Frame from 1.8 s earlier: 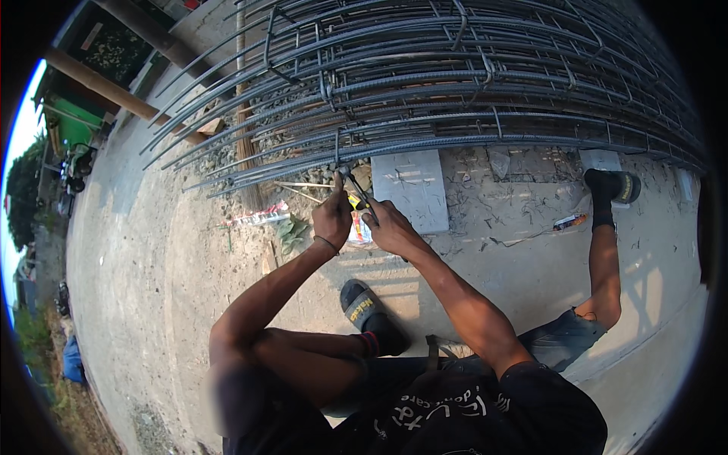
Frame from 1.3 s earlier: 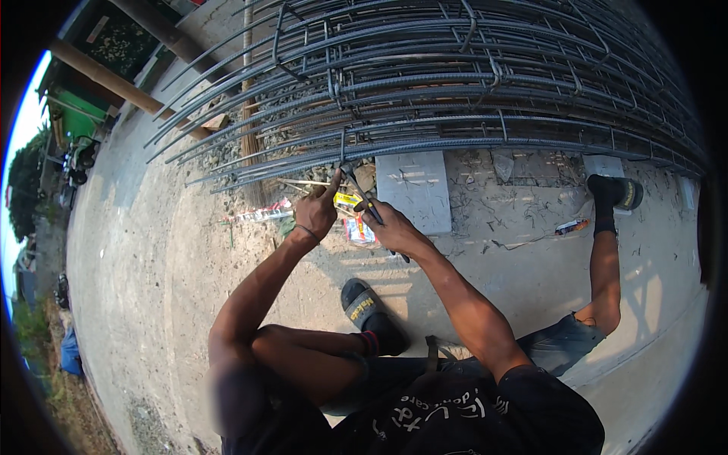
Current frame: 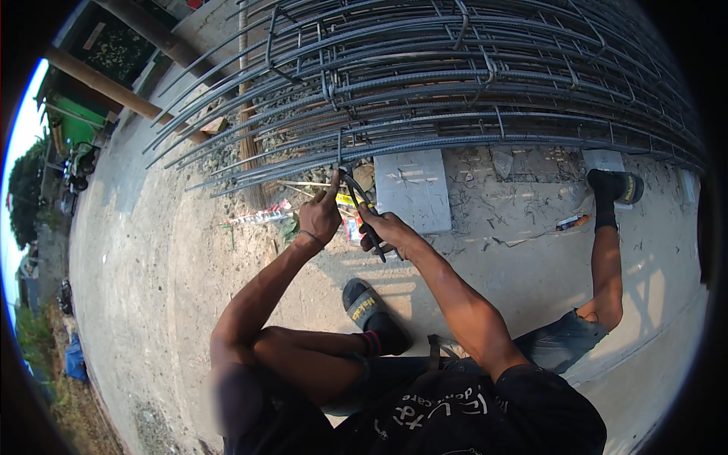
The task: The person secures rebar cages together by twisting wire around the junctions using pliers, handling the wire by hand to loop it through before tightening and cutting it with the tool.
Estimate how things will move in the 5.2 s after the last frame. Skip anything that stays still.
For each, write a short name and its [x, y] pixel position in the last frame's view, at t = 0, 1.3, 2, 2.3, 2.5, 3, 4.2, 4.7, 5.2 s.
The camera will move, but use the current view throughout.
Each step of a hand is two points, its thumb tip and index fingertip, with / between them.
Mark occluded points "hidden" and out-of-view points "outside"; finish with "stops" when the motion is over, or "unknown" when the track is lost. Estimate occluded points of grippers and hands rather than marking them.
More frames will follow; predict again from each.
black pincer pliers with yellow marks: [362, 209] [428, 205] [430, 211] stops
thin tie wire: hidden [362, 198] [389, 225] [389, 231] [385, 230] [412, 249] [402, 166] [404, 161] [383, 159]
left hand: [331, 204]/[337, 170] [356, 198]/[362, 200] [377, 189]/[380, 190] [373, 187]/[376, 190] [357, 183]/[364, 186] [374, 186]/[379, 194] [336, 172]/[341, 168] [342, 147]/[336, 149] [341, 146]/[340, 151]
right hand: [358, 205]/[365, 231] [407, 217]/[417, 202] [399, 235]/[401, 237] [397, 243]/[401, 239] [402, 243]/[401, 240] [425, 273]/[426, 286] [416, 176]/[417, 171] [410, 168]/[410, 164] [387, 161]/[391, 156]

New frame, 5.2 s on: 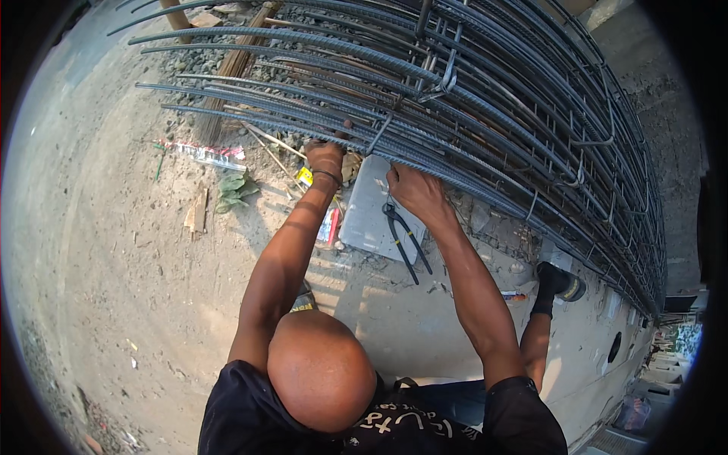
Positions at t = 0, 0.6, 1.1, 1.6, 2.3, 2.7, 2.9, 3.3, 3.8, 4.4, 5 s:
black pincer pliers with yellow marks: [404, 237] [404, 237] [404, 237] [404, 237] [404, 237] [404, 237] [404, 237] [404, 237] [398, 233] [409, 222] [369, 194]
thin tie wire: [389, 165] [379, 166] [366, 167] [359, 174] [365, 177] [356, 176] [346, 175] [356, 188] [368, 193] [365, 197] hidden
left hand: [348, 123]/[340, 126] [361, 156]/[357, 155] [356, 164]/[357, 162] [358, 175]/[360, 169] [364, 163]/[361, 166] [358, 169]/[359, 170] [355, 164]/[353, 166] [354, 164]/[348, 162] [353, 153]/[345, 151] [344, 157]/[345, 150] [344, 165]/[346, 152]
right hand: [394, 170]/[398, 166] [385, 175]/[385, 167] [373, 180]/[371, 171] [362, 182]/[360, 175] [373, 173]/[377, 173] [354, 171]/[349, 166] [353, 171]/[345, 173] [366, 197]/[358, 205] [399, 261]/[415, 242] [410, 258]/[416, 232] [372, 230]/[382, 202]

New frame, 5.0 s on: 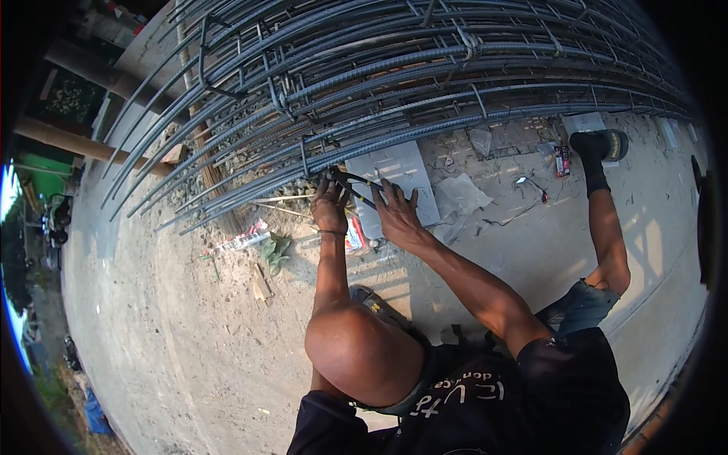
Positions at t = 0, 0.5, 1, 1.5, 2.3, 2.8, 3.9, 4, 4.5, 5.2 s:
black pincer pliers with yellow marks: [362, 191] [361, 193] [362, 192] [358, 192] [362, 203] [372, 214] [375, 222] [373, 223] [369, 221] [392, 217]
left hand: [328, 183]/[326, 172] [330, 182]/[326, 171] [331, 182]/[327, 171] [331, 184]/[326, 175] [356, 179]/[362, 178] [362, 189]/[364, 204] [359, 198]/[364, 203] [359, 201]/[364, 205] [350, 192]/[355, 203] [366, 197]/[371, 197]
right hand: [387, 216]/[379, 189] [379, 223]/[370, 193] [380, 220]/[371, 188] [379, 221]/[368, 191] [376, 216]/[374, 218] [394, 238]/[396, 217] [386, 235]/[391, 230] [383, 239]/[389, 236] [378, 241]/[384, 233] [401, 247]/[403, 229]

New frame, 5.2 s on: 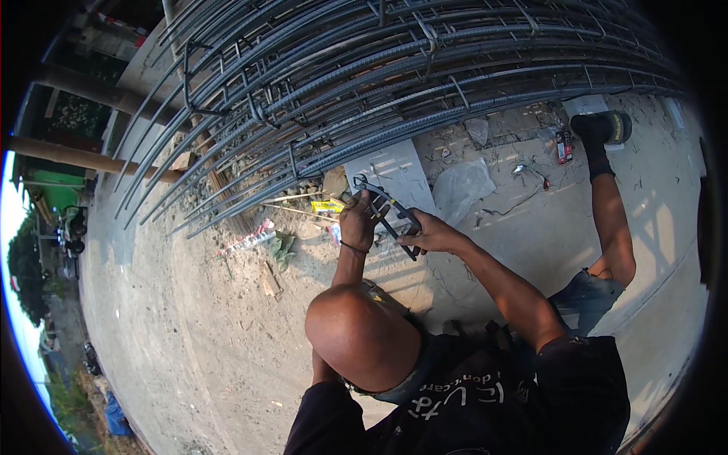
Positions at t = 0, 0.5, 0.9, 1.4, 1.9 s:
black pincer pliers with yellow marks: [389, 212] [378, 215] [410, 220] stops
thin tie wire: [407, 230] [457, 226] [485, 201] [463, 211] [488, 187]
left hand: [363, 194]/[368, 193] [352, 199]/[362, 197] [405, 192]/[416, 188] [438, 134]/[446, 144] [484, 159]/[486, 161]
right hand: [398, 240]/[402, 223] [465, 229]/[468, 225] [501, 208]/[495, 214] [476, 229]/[470, 234] [496, 192]/[493, 195]

